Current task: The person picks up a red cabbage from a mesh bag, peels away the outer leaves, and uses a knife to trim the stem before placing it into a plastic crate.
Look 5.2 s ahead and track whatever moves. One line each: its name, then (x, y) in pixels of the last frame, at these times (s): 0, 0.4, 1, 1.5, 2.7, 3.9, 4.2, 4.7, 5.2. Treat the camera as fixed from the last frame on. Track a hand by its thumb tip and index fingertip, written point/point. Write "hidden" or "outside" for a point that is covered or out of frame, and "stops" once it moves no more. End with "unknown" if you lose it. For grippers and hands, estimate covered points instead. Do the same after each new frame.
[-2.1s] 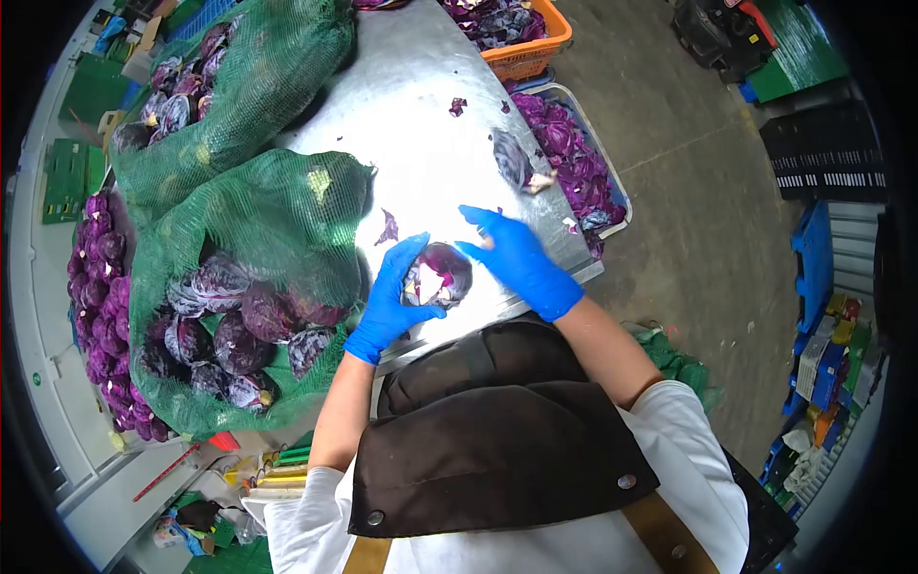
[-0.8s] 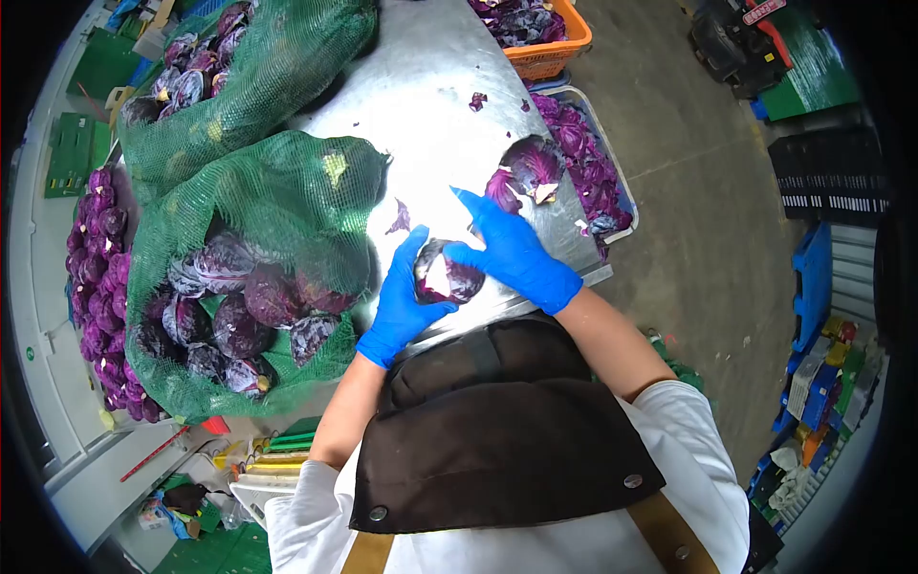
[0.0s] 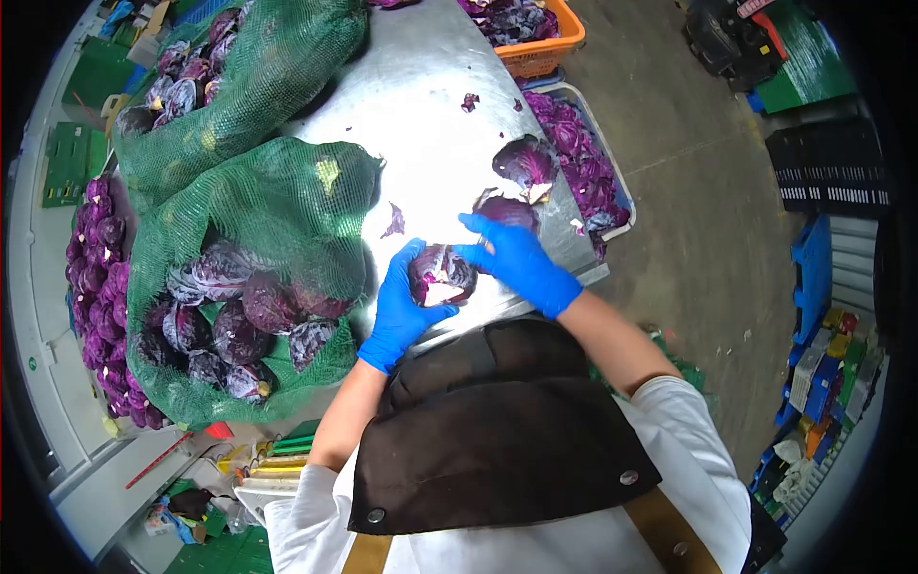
red cabbage: (442, 277) (451, 259) (454, 285) (425, 270) (421, 268) (400, 267) (406, 268) (440, 251) (441, 242)
curved knife: hidden (463, 232) (449, 236) (437, 239) (447, 243) (472, 213) (485, 216) (495, 204) (444, 216)
left hand: (454, 307)/(418, 244) (464, 287)/(431, 229) (459, 314)/(442, 252) (447, 289)/(386, 247) (425, 307)/(356, 257) (393, 307)/(359, 239) (410, 308)/(364, 234) (430, 281)/(422, 223) (466, 253)/(419, 207)
right hand: (459, 254)/(466, 229) (456, 245)/(459, 228) (479, 226)/(483, 225) (452, 275)/(473, 220) (434, 272)/(441, 228) (456, 273)/(450, 241) (460, 276)/(458, 243) (476, 237)/(482, 228) (460, 250)/(474, 208)

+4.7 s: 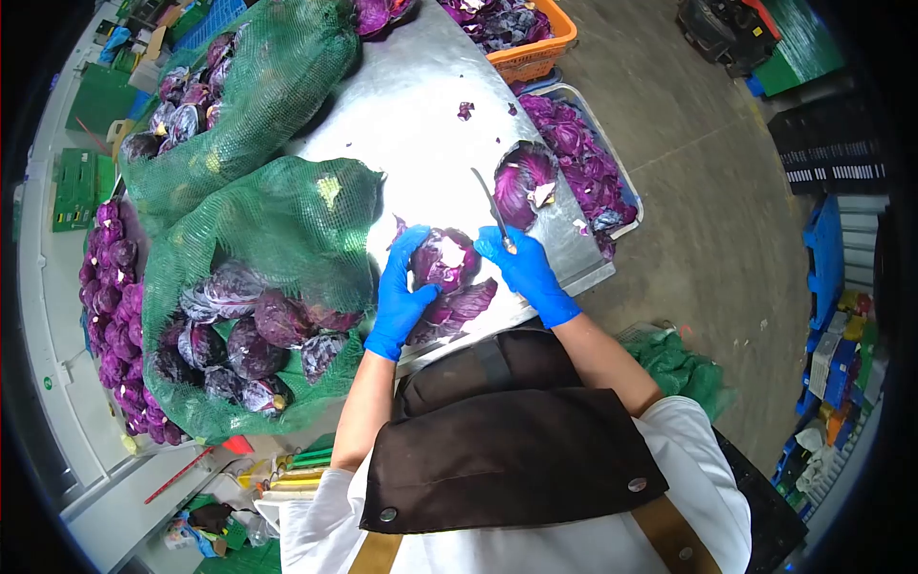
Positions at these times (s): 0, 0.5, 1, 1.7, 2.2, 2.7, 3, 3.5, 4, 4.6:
red cabbage: (443, 260) (444, 251) (442, 256) (438, 263) (437, 251) (421, 263) (424, 258) (418, 265) (423, 277) (421, 276)
curved knife: (495, 210) (445, 225) (441, 228) (435, 233) (434, 234) hidden hidden hidden hidden hidden
left hand: (435, 290)/(423, 233) (468, 260)/(420, 218) (465, 278)/(409, 228) (459, 284)/(411, 229) (464, 266)/(421, 223) (443, 289)/(390, 250) (449, 283)/(396, 243) (440, 289)/(386, 252) (443, 305)/(390, 264) (439, 286)/(392, 257)
right hand: (477, 244)/(484, 235) (462, 258)/(474, 215) (458, 205)/(469, 204) (445, 263)/(438, 204) (457, 256)/(464, 220) (445, 234)/(474, 220) (438, 263)/(469, 255) (487, 245)/(499, 233) (453, 200)/(458, 202) (429, 250)/(448, 236)

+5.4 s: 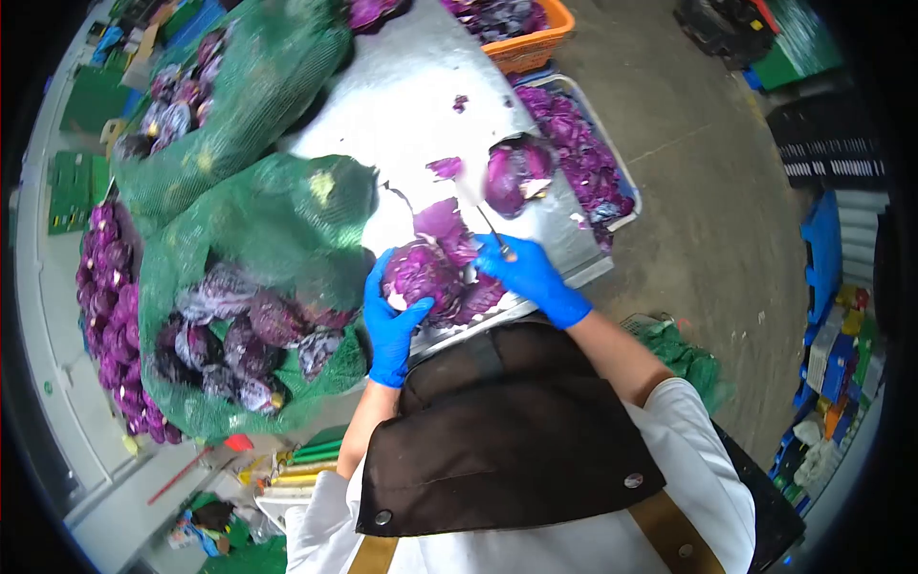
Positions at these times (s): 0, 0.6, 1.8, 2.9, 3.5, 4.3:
red cabbage: (422, 281) (701, 163) hidden hidden hidden hidden
curved knife: (485, 221) (675, 219) (528, 131) (654, 208) (689, 208) (721, 252)
left hand: (434, 301)/(392, 253) (606, 272)/(558, 155) (478, 314)/(426, 275) (456, 181)/(424, 151) (558, 221)/(536, 196) (532, 254)/(500, 240)
right hand: (478, 259)/(475, 238) (674, 190)/(658, 181) (537, 165)/(542, 139) (644, 234)/(644, 221) (692, 230)/(688, 221) (715, 271)/(715, 269)

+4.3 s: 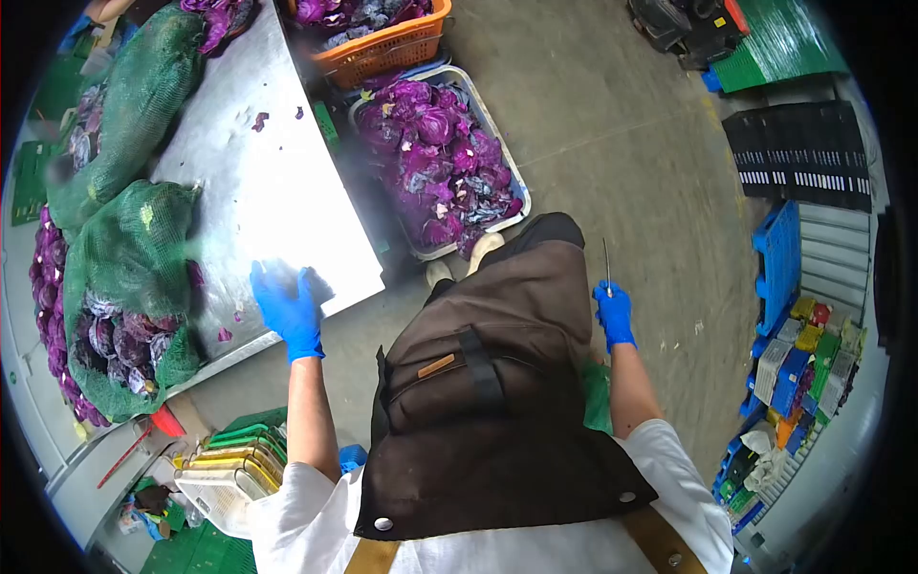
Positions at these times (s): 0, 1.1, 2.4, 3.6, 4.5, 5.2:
curved knife: (607, 265) (554, 245) hidden (584, 197) (346, 181) (152, 348)
left hand: (303, 271)/(269, 259) (303, 277)/(268, 265) (307, 280)/(274, 266) (288, 275)/(254, 268) (165, 395)/(147, 398) (145, 355)/(169, 365)
right hand: (594, 289)/(598, 285) (554, 267)/(556, 271) (552, 234)/(545, 235) (579, 214)/(582, 219) (366, 222)/(356, 205) (159, 363)/(161, 330)

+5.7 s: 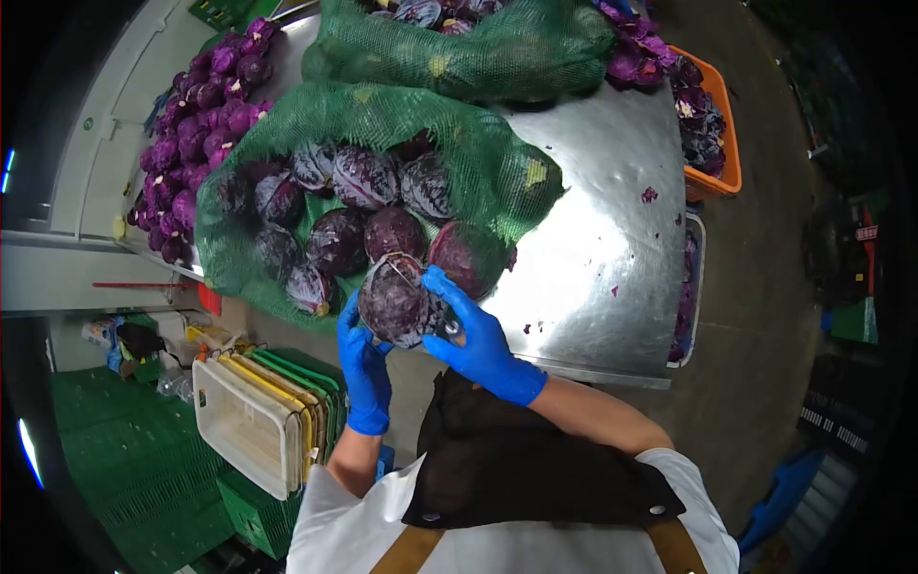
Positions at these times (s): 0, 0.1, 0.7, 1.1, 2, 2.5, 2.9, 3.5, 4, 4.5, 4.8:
red cabbage: (402, 300) (429, 293) (600, 292) (603, 288) (610, 299) (601, 307) (604, 300) (594, 310) (608, 309) (621, 293) (620, 290)
curved knife: (412, 281) (452, 289) (637, 322) (623, 298) hidden hidden (633, 297) (643, 302) (651, 305) (632, 285) (632, 283)
large veined cabbage leaf: hidden hidden hidden hidden (621, 298) (679, 241) (688, 232) stops
torn purple cabbage leaf: hidden hidden hidden hidden hidden hidden hidden (671, 291) (717, 340) stops
left hand: (361, 331)/(361, 295) (403, 332)/(375, 284) (604, 310)/(598, 252) (610, 308)/(599, 250) (613, 331)/(610, 265) (588, 328)/(613, 268) (607, 330)/(594, 266) (580, 343)/(588, 282) (612, 344)/(593, 279) (633, 317)/(614, 255) (633, 315)/(613, 254)
right hand: (431, 338)/(434, 278) (466, 339)/(475, 273) (631, 328)/(640, 317) (624, 327)/(627, 328) (630, 324)/(644, 283) (642, 295)/(654, 279) (620, 316)/(633, 302) (639, 287)/(648, 289) (633, 310)/(639, 305) (635, 318)/(660, 280) (637, 314)/(660, 278)

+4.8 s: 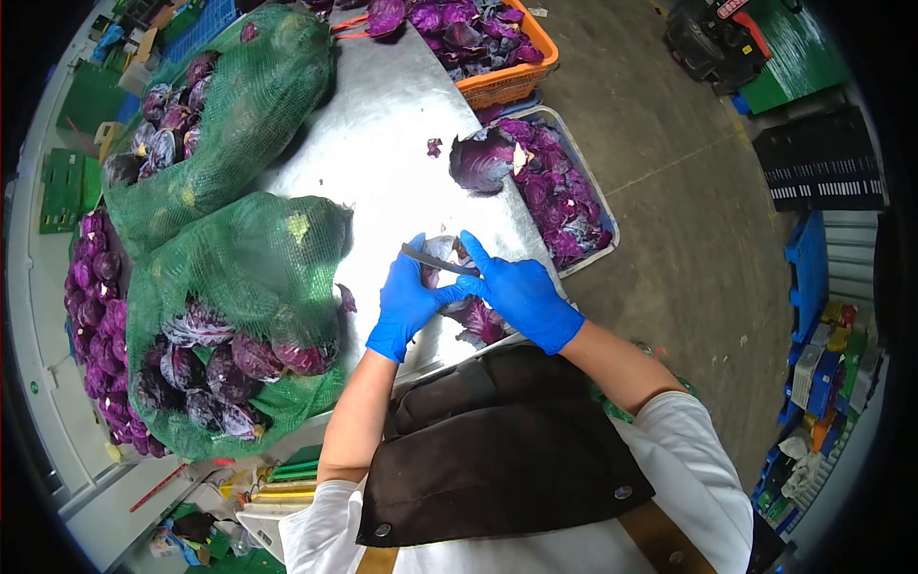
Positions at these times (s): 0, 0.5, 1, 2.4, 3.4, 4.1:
red cabbage: (446, 267) (454, 273) (443, 278) (460, 266) (435, 300) (412, 299)
curved knife: (440, 263) (472, 223) (424, 254) (460, 257) hidden (429, 275)
purple cabbage leaf: hidden (469, 242) (519, 223) stops
left hand: (466, 288)/(418, 239) (465, 301)/(423, 244) (450, 313)/(423, 243) (491, 290)/(438, 240) (465, 325)/(402, 280) (439, 321)/(379, 287)
right hand: (467, 286)/(469, 234) (470, 235)/(483, 238) (449, 270)/(457, 251) (487, 288)/(492, 243) (462, 247)/(479, 247) (446, 299)/(461, 290)

